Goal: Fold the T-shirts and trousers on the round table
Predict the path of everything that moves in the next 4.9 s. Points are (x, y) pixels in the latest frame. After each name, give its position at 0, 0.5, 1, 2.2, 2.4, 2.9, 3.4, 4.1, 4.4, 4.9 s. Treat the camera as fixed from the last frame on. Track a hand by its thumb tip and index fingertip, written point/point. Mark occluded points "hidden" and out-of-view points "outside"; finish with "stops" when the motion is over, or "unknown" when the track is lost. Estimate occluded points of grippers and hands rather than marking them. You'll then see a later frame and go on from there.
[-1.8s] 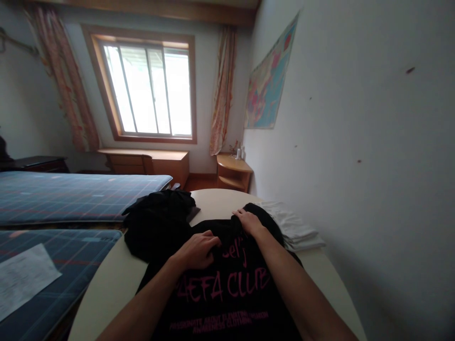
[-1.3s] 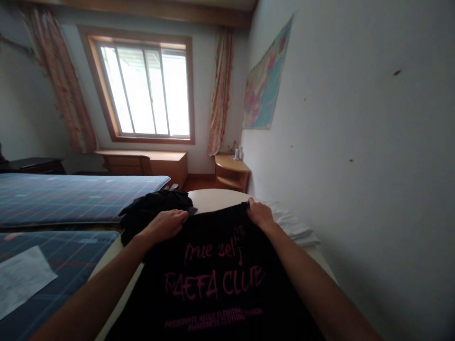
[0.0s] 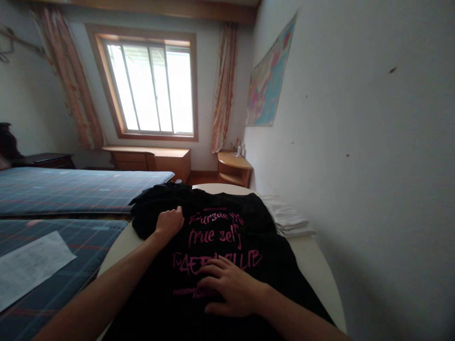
black T-shirt with pink lettering: (215, 249) (216, 248) (217, 246) (205, 261) stops
left hand: (180, 215)/(178, 214) (162, 229)/(165, 219) (162, 221)/(165, 217) (170, 221)/(174, 221) (200, 228)/(200, 225) (221, 234)/(217, 221) (222, 236)/(221, 222) (222, 236)/(221, 223) (226, 237)/(227, 224) (265, 320)/(284, 294)
right hand: (207, 317)/(197, 287) (177, 338)/(174, 301) (184, 296)/(183, 288) unknown

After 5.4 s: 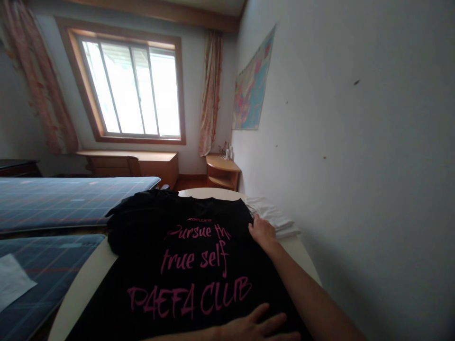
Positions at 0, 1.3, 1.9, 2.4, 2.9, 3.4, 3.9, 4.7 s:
black T-shirt with pink lettering: (194, 278) (194, 278) (194, 278) (194, 277) (194, 279) (191, 279) (196, 272) (214, 261)
left hand: outside (221, 241)/(220, 227) (215, 234)/(216, 226) (205, 231)/(207, 219) (208, 233)/(213, 225) (219, 222)/(230, 219) (226, 213)/(228, 213) (244, 245)/(244, 232)
right hand: (253, 225)/(255, 220) (240, 229)/(240, 226) (229, 269)/(232, 259) (210, 303)/(204, 263) (224, 274)/(215, 275) (232, 266)/(235, 265) (237, 257)/(233, 253) (263, 296)/(264, 284)

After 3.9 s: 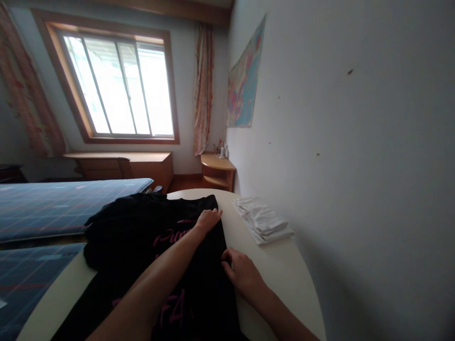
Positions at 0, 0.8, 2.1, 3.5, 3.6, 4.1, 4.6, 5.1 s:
black T-shirt with pink lettering: (182, 282) (201, 270) (199, 271) (210, 278) (208, 281) (211, 289) stops
left hand: (217, 216)/(219, 215) (234, 250)/(234, 235) outside unknown
right hand: (226, 264)/(222, 260) (252, 309)/(254, 293) (237, 252)/(236, 252) (257, 249)/(255, 243) (254, 247)/(252, 240) (256, 250)/(253, 248) (215, 238)/(217, 229) (205, 239)/(212, 226)

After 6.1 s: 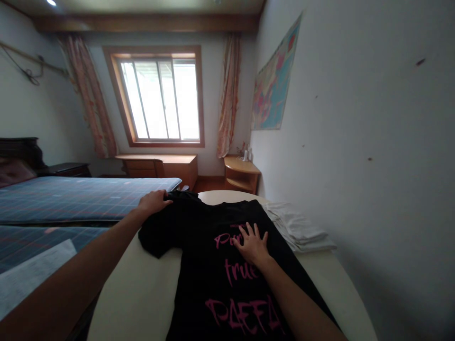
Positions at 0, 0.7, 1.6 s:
left hand: (171, 202)/(167, 199) (200, 208)/(201, 206) (192, 244)/(191, 237)
right hand: (233, 238)/(239, 227) (224, 217)/(218, 224) (206, 209)/(211, 207)

